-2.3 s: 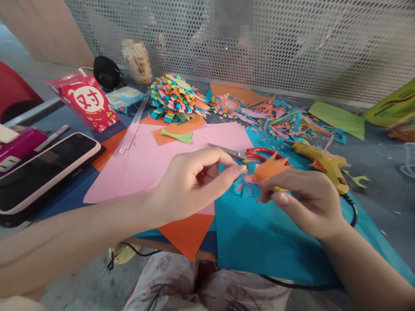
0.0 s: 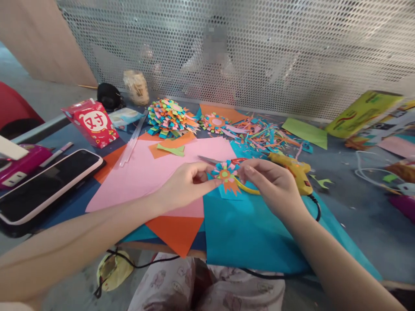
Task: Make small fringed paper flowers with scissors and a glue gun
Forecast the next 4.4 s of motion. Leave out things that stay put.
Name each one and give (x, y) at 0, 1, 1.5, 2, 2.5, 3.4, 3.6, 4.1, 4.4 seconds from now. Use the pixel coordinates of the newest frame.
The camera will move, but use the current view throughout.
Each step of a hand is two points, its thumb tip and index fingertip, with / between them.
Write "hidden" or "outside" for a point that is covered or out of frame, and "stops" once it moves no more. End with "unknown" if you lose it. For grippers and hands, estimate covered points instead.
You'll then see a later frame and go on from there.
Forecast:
small multicolored paper flower with orange leaves: (226, 175) (227, 181) (233, 191) (234, 191) (233, 191) (207, 185) (201, 184) stops
left hand: (225, 181)/(217, 185) (225, 185)/(209, 190) (212, 186)/(221, 185) (212, 188)/(223, 189) (211, 191)/(224, 189) (203, 183)/(190, 187) (195, 174)/(183, 178) (182, 129)/(179, 122) (194, 146)/(196, 142)
right hand: (241, 166)/(240, 175) (240, 172)/(238, 179) (247, 187)/(241, 203) (236, 197)/(239, 201) (235, 196)/(240, 201) (258, 167)/(258, 171) (275, 161)/(271, 168) (245, 176)/(241, 167) (241, 176)/(236, 168)

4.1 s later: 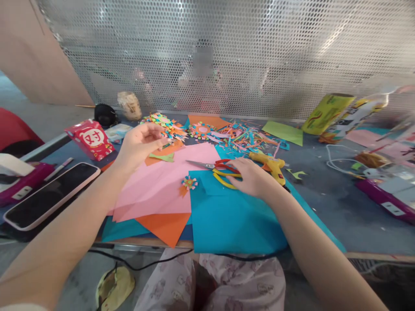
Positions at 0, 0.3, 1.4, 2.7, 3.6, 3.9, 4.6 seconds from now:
scissors with red and yellow handles: (217, 168) (217, 169) (261, 143) (249, 160) (232, 182) (232, 185) (233, 185)
small teal paper sheet: (214, 185) (214, 185) (220, 186) (220, 170) (203, 127) (208, 129) (212, 128)
left hand: (167, 138)/(165, 132) (179, 151)/(181, 148) (211, 185)/(217, 186) (197, 169)/(187, 182) (177, 145)/(170, 158) (180, 148)/(172, 160) (181, 148)/(172, 161)
right hand: (228, 175)/(225, 167) (226, 175)/(221, 169) (248, 144)/(257, 148) (223, 176)/(238, 163) (222, 190)/(232, 188) (224, 194)/(232, 190) (223, 196)/(236, 190)

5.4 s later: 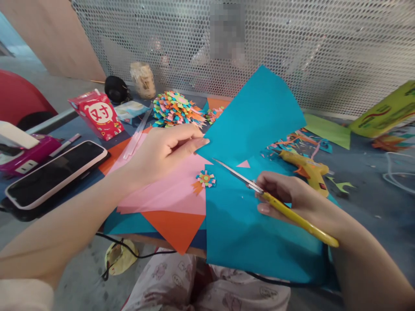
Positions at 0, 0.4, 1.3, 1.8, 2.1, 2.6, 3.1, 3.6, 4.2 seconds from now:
scissors with red and yellow handles: (266, 195) (265, 194) (264, 195) (265, 189) (263, 185) (270, 187) (268, 187) (270, 175) (267, 177)
small teal paper sheet: (255, 119) (256, 119) (255, 124) (208, 61) (236, 94) (222, 104) (222, 103) (212, 113) (195, 135)
yellow hot glue gun: (309, 169) (309, 169) (309, 169) (309, 169) (309, 169) (309, 169) (309, 169) (309, 169) (295, 158)
left hand: (204, 140)/(194, 153) (205, 142)/(194, 155) (208, 145)/(197, 157) (196, 117)/(185, 140) (218, 143)/(207, 159) (226, 153)/(212, 169) (227, 154)/(214, 173) (202, 141)/(195, 150) (214, 170)/(232, 165)
right hand: (249, 206)/(264, 198) (249, 205)/(263, 199) (247, 209)/(266, 202) (248, 193)/(261, 191) (243, 185)/(253, 184) (250, 187)/(255, 187) (250, 187)/(256, 188) (253, 178)/(270, 175) (300, 157)/(306, 165)

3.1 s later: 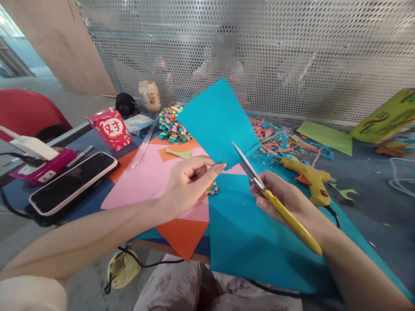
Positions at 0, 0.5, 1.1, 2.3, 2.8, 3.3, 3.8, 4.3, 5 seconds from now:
scissors with red and yellow handles: (268, 194) (271, 183) (266, 187) stops
small teal paper sheet: (219, 124) (212, 127) (195, 147) stops
tiny teal paper strip: hidden hidden hidden (221, 165) (222, 168) (222, 168) (222, 168) (222, 166) (211, 146)
yellow hot glue gun: (311, 178) (311, 178) (304, 167) (309, 152) (306, 156) (302, 160) (299, 155) (297, 150) (308, 175)
left hand: (226, 164)/(215, 181) (205, 151)/(197, 160) (216, 178)/(233, 173) (219, 172)/(218, 160) (219, 174)/(220, 163) (218, 174)/(220, 162) (220, 174)/(220, 163) (217, 170)/(218, 160) (206, 147)/(204, 135)
right hand: (250, 194)/(257, 195) (254, 185)/(270, 182) (299, 165)/(306, 172) (282, 169)/(322, 148) unknown

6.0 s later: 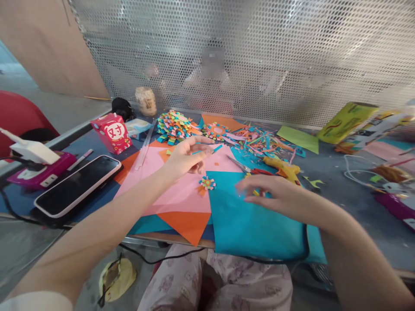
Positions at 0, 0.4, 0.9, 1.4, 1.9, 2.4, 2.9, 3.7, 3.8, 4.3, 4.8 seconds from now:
small multicolored paper flower with orange leaves: (206, 185) (207, 188) (241, 161) (243, 167) (241, 169) (240, 170) (243, 169) (238, 184) (238, 184) (236, 187) (240, 181)
tiny teal paper strip: (217, 149) (217, 149) (212, 150) (228, 169) (231, 173) (233, 174) hidden hidden hidden hidden hidden
left hand: (214, 151)/(211, 144) (212, 151)/(211, 145) (211, 153)/(209, 149) (224, 172)/(225, 159) (225, 175)/(228, 162) (228, 176)/(230, 161) (218, 155)/(220, 154) (232, 185)/(231, 167) (232, 186)/(232, 167) (229, 189)/(231, 170) (229, 182)/(232, 164)
right hand: (243, 197)/(236, 199) (205, 188)/(199, 175) (243, 164)/(245, 160) (241, 166)/(242, 165) (241, 170)/(243, 166) (240, 171)/(242, 166) (240, 171)/(245, 163) (241, 182)/(238, 188) (243, 182)/(239, 189) (243, 187)/(238, 194) (246, 176)/(245, 184)

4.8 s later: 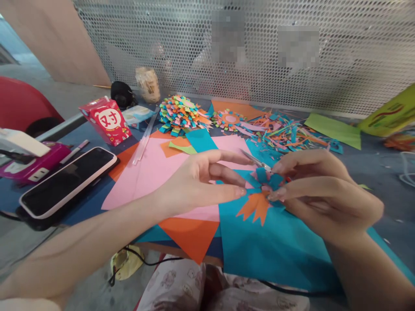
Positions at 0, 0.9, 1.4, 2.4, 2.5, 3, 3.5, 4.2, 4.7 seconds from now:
small multicolored paper flower with orange leaves: (263, 190) (258, 166) (254, 168) (251, 164) (251, 167) (270, 156) (245, 185) (235, 170) (231, 161)
yellow hot glue gun: (331, 175) (331, 175) (331, 175) (331, 175) (331, 175) (331, 175) (331, 175) (353, 142) (320, 160)
left hand: (249, 192)/(253, 165) (245, 165)/(243, 143) (239, 163)/(242, 145) (246, 173)/(231, 178) (247, 175)/(233, 181) (222, 136)/(209, 146) (249, 178)/(237, 160) (235, 161)/(226, 156) (229, 153)/(221, 149)
right hand: (274, 184)/(274, 197) (263, 173)/(268, 172) (259, 176)/(263, 174) (255, 172)/(255, 167) (254, 173)/(258, 167) (272, 165)/(286, 160) (264, 179)/(252, 177) (330, 152)/(367, 158) (294, 171)/(341, 187)

